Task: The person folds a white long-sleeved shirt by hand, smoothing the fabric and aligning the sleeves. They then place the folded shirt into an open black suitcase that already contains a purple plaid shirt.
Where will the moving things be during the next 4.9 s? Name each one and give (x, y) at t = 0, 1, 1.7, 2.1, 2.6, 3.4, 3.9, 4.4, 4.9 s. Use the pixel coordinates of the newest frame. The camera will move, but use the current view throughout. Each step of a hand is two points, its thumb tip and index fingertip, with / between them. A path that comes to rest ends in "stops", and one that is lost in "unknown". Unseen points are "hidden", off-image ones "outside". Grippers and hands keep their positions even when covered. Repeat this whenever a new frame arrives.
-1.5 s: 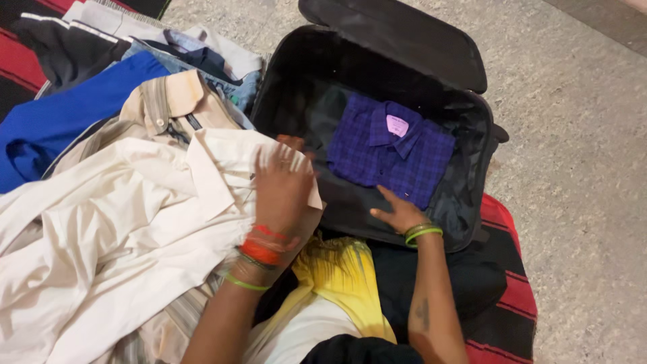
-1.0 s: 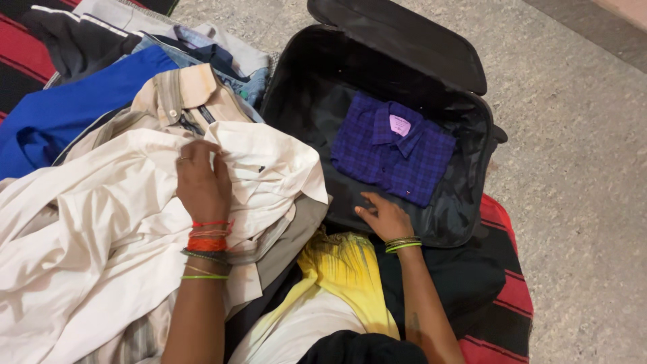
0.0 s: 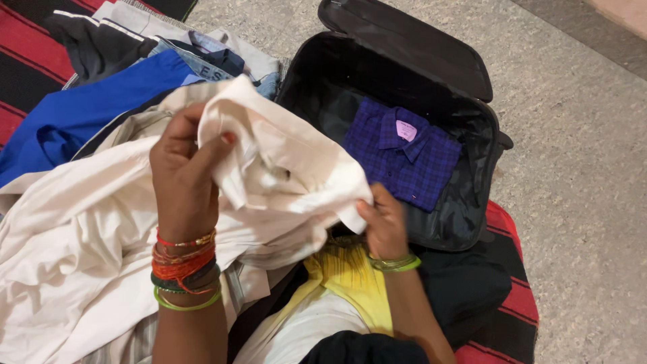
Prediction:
white long-sleeved shirt: (217, 207) (198, 214) (283, 256) (353, 269) (362, 179) (325, 206) (329, 211) (315, 212) (313, 213)
left hand: (225, 141)/(223, 110) (255, 257)/(255, 243) (318, 197)/(316, 180) (330, 230)/(326, 226) (303, 43)/(318, 10) (325, 224)/(304, 228) (203, 171)/(218, 159) (251, 209)/(256, 204) (231, 188)/(241, 180)
right hand: (360, 205)/(358, 201) (325, 237)/(317, 228) (386, 248)/(385, 214) (501, 242)/(510, 208) (494, 140)/(508, 114) (359, 230)/(364, 206) (531, 234)/(540, 222) (385, 262)/(402, 221) (384, 252)/(382, 238)

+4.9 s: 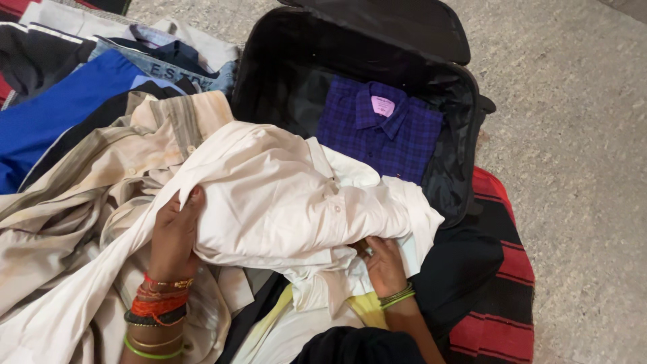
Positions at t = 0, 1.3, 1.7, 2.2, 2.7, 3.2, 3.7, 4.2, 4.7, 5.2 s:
white long-sleeved shirt: (288, 207) (290, 224) (288, 237) (297, 239) stops
left hand: (197, 192)/(207, 182) (164, 275)/(159, 283) (187, 202)/(167, 173) (292, 161)/(296, 153) (299, 164)/(307, 160) (307, 155)/(307, 154) (325, 134)/(322, 125) (329, 149)/(326, 144) (323, 152)/(325, 146) (328, 154)/(326, 149)
right hand: (369, 237)/(366, 222) (443, 279)/(435, 268) (438, 231)/(437, 205) (321, 176)/(311, 152) (344, 157)/(340, 151) (348, 168)/(341, 154) (357, 156)/(358, 151) (349, 160)/(346, 152) (360, 159)/(357, 150) (343, 168)/(338, 161)

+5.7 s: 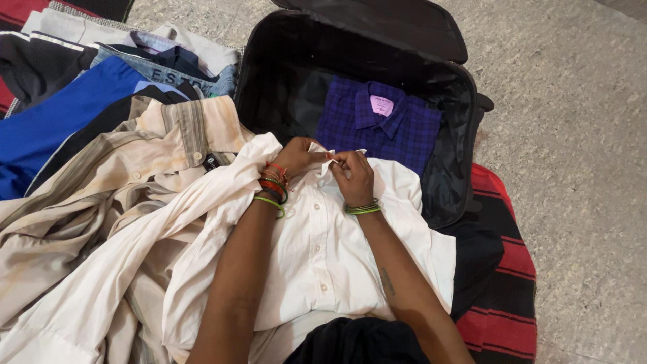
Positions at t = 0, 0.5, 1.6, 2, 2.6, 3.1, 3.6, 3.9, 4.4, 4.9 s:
left hand: (329, 156)/(328, 158) (327, 156)/(326, 156) (328, 152)/(329, 154) (327, 154)/(326, 158) (331, 166)/(329, 164) (332, 154)/(329, 156) (331, 161)/(330, 162) (333, 166)/(328, 159) (335, 161)/(331, 158) (301, 119)/(310, 146)
right hand: (333, 164)/(336, 159) (329, 165)/(333, 158) (331, 161)/(337, 155) (331, 166)/(336, 158) (335, 167)/(338, 161) (332, 163)/(342, 152) (330, 167)/(335, 159) (332, 165)/(336, 164) (348, 153)/(353, 146) (339, 174)/(335, 146)

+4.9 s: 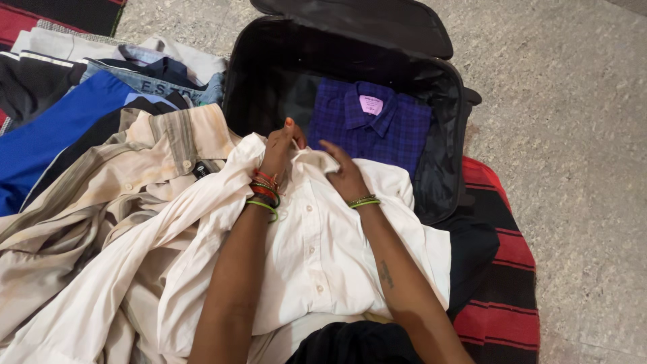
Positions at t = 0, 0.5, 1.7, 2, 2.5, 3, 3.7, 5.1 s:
left hand: (291, 121)/(301, 147) (299, 119)/(295, 127) (292, 135)/(304, 114) (296, 142)/(307, 118) (294, 141)/(288, 120) (292, 132)/(300, 120) (294, 132)/(294, 118) (331, 155)/(327, 144)
right hand: (333, 175)/(327, 147) (357, 158)/(349, 144) (339, 151)/(348, 154) (339, 157)/(343, 151) (349, 150)/(352, 145) (358, 153)/(364, 152) (366, 163)/(364, 156) (322, 172)/(328, 148)

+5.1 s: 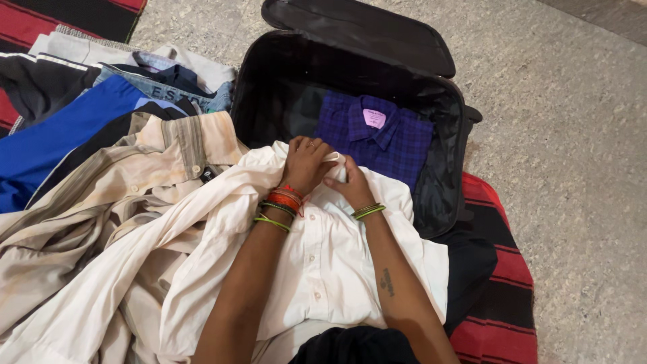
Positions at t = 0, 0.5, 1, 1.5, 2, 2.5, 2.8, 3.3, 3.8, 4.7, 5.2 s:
white long-sleeved shirt: (300, 251) (301, 249) (307, 231) (319, 172) (313, 231) (312, 226) (308, 215) (314, 223) (314, 224) stops
left hand: (335, 163)/(332, 153) (316, 146)/(311, 138) (312, 123)/(304, 115) outside (361, 191)/(372, 171) (307, 154)/(311, 153) (283, 146)/(283, 143) (344, 167)/(344, 150) (343, 172)/(343, 146) (339, 167)/(333, 147) (354, 180)/(356, 153)
right hand: (325, 179)/(332, 157) (325, 187)/(339, 177) (391, 206)/(402, 192) (482, 175)/(482, 176) (364, 188)/(368, 173) (421, 183)/(424, 174) (497, 161)/(501, 155) (412, 177)/(421, 149) (350, 186)/(364, 153) (373, 159)/(375, 164) (369, 159)/(370, 171)

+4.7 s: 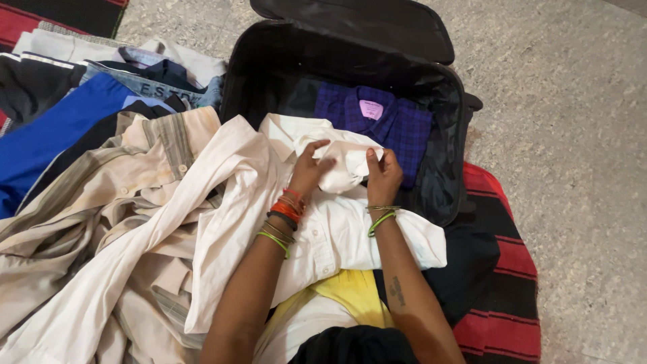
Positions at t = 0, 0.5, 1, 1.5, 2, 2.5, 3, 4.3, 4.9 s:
left hand: (334, 160)/(328, 140) (349, 173)/(352, 146) (325, 158)/(326, 146) (333, 161)/(328, 154) (334, 162)/(328, 155) (336, 164)/(332, 161) (339, 167)/(328, 157) (352, 180)/(343, 166) (351, 182)/(343, 168)
right hand: (369, 151)/(372, 155) (365, 150)/(366, 163) (363, 167)/(351, 145) (351, 180)/(348, 176) (355, 177)/(349, 163) (347, 171)/(347, 167) (342, 175)/(346, 169) (349, 175)/(355, 172) (352, 171)/(356, 177)

